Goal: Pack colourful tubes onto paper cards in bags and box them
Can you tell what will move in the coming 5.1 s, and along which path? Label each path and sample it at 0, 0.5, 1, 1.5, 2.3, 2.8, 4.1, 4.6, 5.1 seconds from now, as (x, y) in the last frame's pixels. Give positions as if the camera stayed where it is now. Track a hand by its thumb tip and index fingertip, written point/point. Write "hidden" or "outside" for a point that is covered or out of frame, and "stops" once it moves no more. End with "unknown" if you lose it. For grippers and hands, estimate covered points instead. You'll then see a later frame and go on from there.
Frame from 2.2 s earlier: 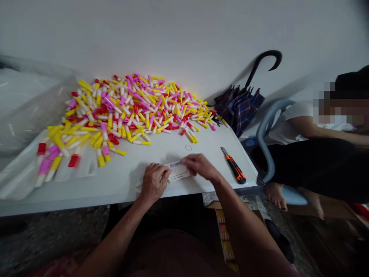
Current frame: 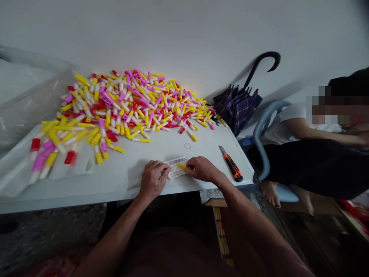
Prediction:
white tube with yellow cap: (184, 167) (172, 167) (169, 171) (166, 174) hidden hidden hidden hidden hidden
white tube with yellow cap: (192, 136) (192, 136) (192, 136) (192, 136) (192, 136) (193, 137) (171, 169) (172, 171) (166, 170)
right hand: (187, 169)/(188, 173) (180, 172)/(177, 169) (174, 176)/(170, 158) (173, 180)/(167, 161) (170, 184)/(163, 164) (194, 139)/(195, 138) (171, 168)/(167, 166) (182, 178)/(179, 174) (176, 174)/(171, 176)

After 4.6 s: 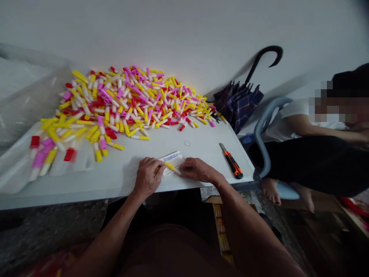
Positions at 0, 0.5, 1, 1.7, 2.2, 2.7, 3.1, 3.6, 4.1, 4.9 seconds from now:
white tube with red cap: (183, 127) (183, 127) (183, 127) (183, 129) (195, 142) (173, 164) (172, 164) (172, 165) (165, 165) hidden
right hand: (183, 175)/(180, 172) (177, 171)/(172, 173) (169, 174)/(164, 157) (182, 125)/(188, 127) (201, 138)/(200, 140) (173, 161)/(175, 158) (175, 169)/(177, 170) (178, 169)/(174, 169) (172, 170)/(169, 171) (169, 178)/(162, 173)

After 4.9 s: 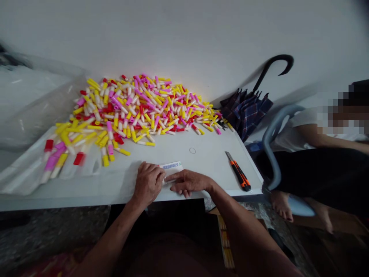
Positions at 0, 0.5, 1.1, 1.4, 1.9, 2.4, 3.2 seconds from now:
white paper card with barcode in clear bag: (171, 170) (172, 171) (170, 169) (170, 170) (170, 170) (168, 171) (161, 170)
white tube with red cap: (180, 130) (182, 131) (167, 170) (164, 171) (165, 174) (159, 174) hidden
left hand: (164, 172)/(164, 175) (163, 172)/(164, 175) (163, 171)/(164, 173) (163, 171)/(164, 173) (164, 170)/(163, 175) (160, 171)/(158, 176) (152, 174)/(152, 178)
right hand: (172, 186)/(166, 181) (186, 132)/(184, 131) (171, 176)/(169, 174) (172, 179)/(170, 179) (171, 182)/(165, 181) (172, 189)/(162, 179) (166, 181)/(165, 164)

